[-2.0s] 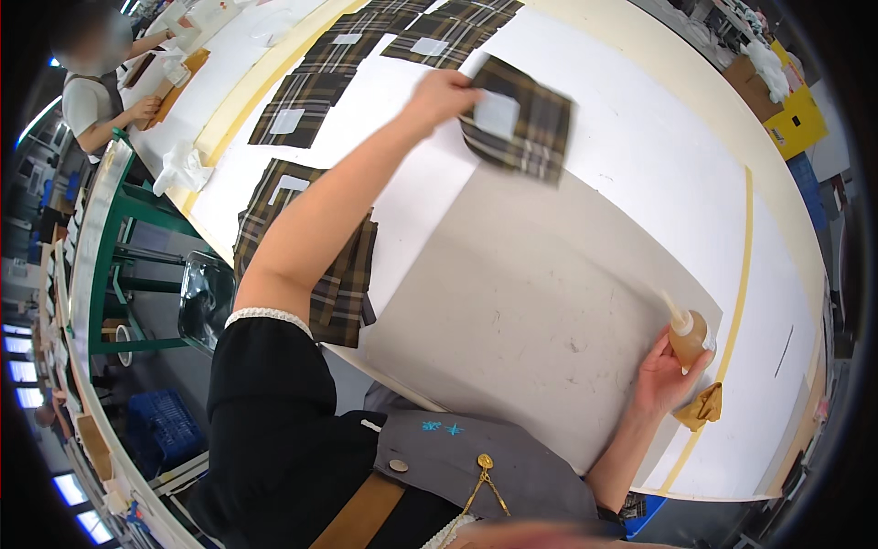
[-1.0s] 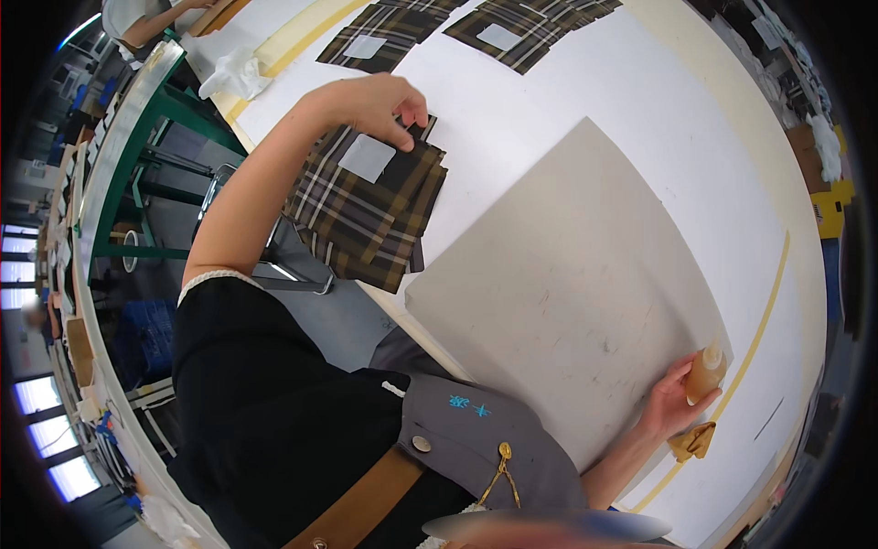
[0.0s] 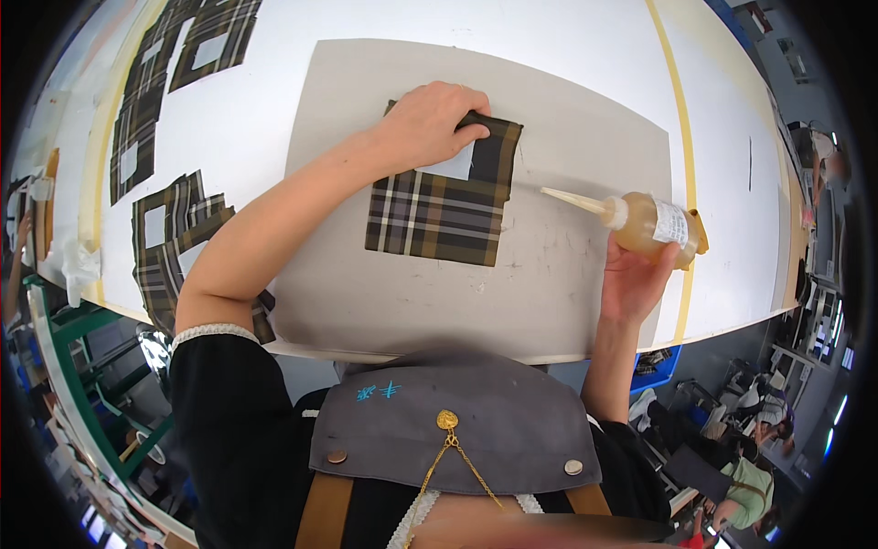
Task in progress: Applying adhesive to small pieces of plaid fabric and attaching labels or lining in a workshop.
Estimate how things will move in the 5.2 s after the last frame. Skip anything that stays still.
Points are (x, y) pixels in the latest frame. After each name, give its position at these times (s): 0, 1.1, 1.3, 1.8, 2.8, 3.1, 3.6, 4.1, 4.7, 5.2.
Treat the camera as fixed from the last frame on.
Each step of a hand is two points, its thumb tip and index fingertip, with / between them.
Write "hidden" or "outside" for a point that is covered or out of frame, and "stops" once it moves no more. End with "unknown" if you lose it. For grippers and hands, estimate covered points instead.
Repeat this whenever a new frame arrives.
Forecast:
glue squeeze bottle: (648, 224) (619, 256) (645, 264) (602, 286) (533, 193) (500, 193) (539, 209) (614, 163) (616, 160) (622, 159)
plaid fabric piece with label: (443, 189) (443, 185) (431, 179) (431, 179) (449, 180) (448, 179) (448, 177) (454, 178) (251, 54) (203, 101)
left hand: (479, 139)/(476, 124) (475, 207)/(506, 169) (467, 192)/(488, 146) (449, 211)/(465, 171) (411, 137)/(411, 129) (412, 136)/(412, 128) (416, 137)/(413, 127) (438, 132)/(432, 102) (229, 82)/(225, 91) (178, 124)/(182, 148)
right hand: (675, 248)/(658, 209) (628, 273)/(643, 230) (664, 286)/(662, 246) (601, 313)/(629, 273) (526, 233)/(569, 159) (475, 239)/(540, 147) (539, 248)/(564, 175) (655, 174)/(623, 146) (651, 170)/(618, 143) (650, 168)/(616, 142)

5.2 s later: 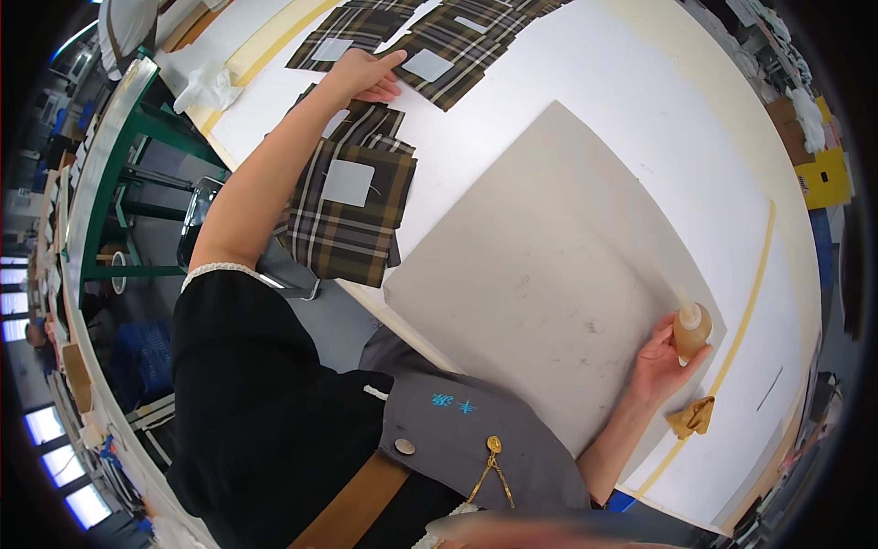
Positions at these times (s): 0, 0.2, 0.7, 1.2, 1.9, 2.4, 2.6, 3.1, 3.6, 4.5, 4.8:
glue squeeze bottle: (691, 329) (692, 331) (688, 339) (688, 378) (674, 375) (666, 388) (660, 412) (619, 418) (599, 367) (635, 306) (640, 321)
plaid fabric piece with label: (348, 210) (348, 210) (368, 218) (584, 265) (589, 267) (588, 267) (588, 267) (586, 265) (590, 259) (583, 271) (582, 271)
left hand: (404, 60)/(387, 80) (390, 132)/(376, 119) (416, 174)/(420, 162) (626, 234)/(632, 221) (600, 298)/(630, 274) (598, 300)/(630, 273) (590, 307)/(631, 272) (584, 311)/(629, 269) (592, 314)/(632, 269) (597, 238)/(604, 228) (598, 239)/(603, 228)
right hand: (706, 347)/(695, 315) (707, 350)/(695, 315) (704, 358)/(692, 324) (699, 400)/(697, 368) (676, 386)/(691, 374) (671, 401)/(691, 382) (662, 427)/(677, 404) (602, 435)/(639, 419) (585, 387)/(626, 363) (602, 321)/(671, 301) (618, 341)/(665, 315)

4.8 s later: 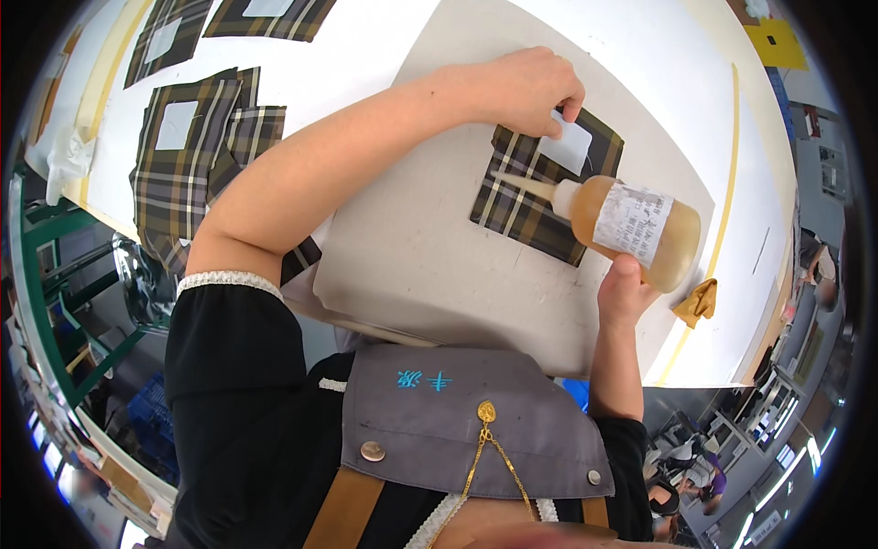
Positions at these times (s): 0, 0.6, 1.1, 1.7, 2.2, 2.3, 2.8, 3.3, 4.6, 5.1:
glue squeeze bottle: (631, 226) (692, 248) (693, 243) (696, 247) (696, 254) (695, 254) (706, 257) (702, 244) (685, 289) (675, 295)
plaid fabric piece with label: (547, 183) (563, 181) (600, 97) outside outside outside outside outside hidden hidden
plaid fabric piece with label: (176, 158) (176, 158) (176, 158) (176, 158) (176, 158) (176, 158) (177, 169) (179, 179) (580, 200) (575, 196)
left hand: (554, 131)/(557, 116) (563, 137)/(581, 101) (568, 40)/(547, 33) outside outside outside outside (176, 119)/(175, 92) (597, 151)/(619, 135) (584, 226)/(611, 197)
right hand: (612, 259)/(657, 211) (715, 272)/(701, 232) (712, 262)/(694, 230) (712, 267)/(700, 235) (711, 274)/(704, 242) (711, 278)/(704, 244) (716, 273)/(702, 234) (714, 265)/(702, 226) (697, 313)/(697, 278) (676, 312)/(692, 285)

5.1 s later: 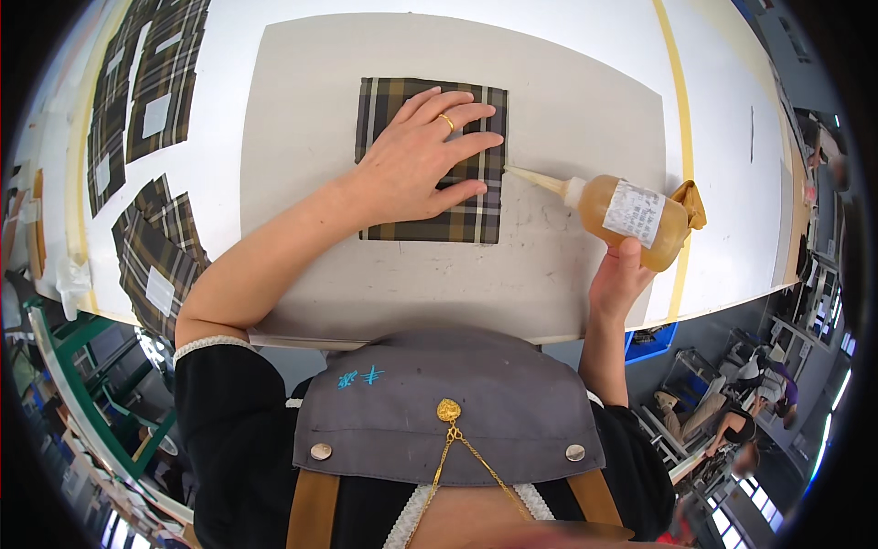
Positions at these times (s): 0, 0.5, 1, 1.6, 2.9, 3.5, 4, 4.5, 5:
glue squeeze bottle: (628, 218) (628, 223) (630, 282) (561, 290) (510, 171) (527, 200) (642, 133) (643, 130) (636, 135)
plaid fabric piece with label: (432, 161) (430, 163) (427, 166) (424, 164) (420, 173) (421, 168) (427, 175) (421, 51) outside
right hand: (629, 239)/(653, 198) (632, 242)/(651, 196) (632, 310)/(651, 264) (542, 328)/(594, 257) (476, 217)/(554, 136) (524, 239)/(557, 163) (677, 147)/(646, 117) (678, 149)/(649, 118) (671, 150)/(642, 120)

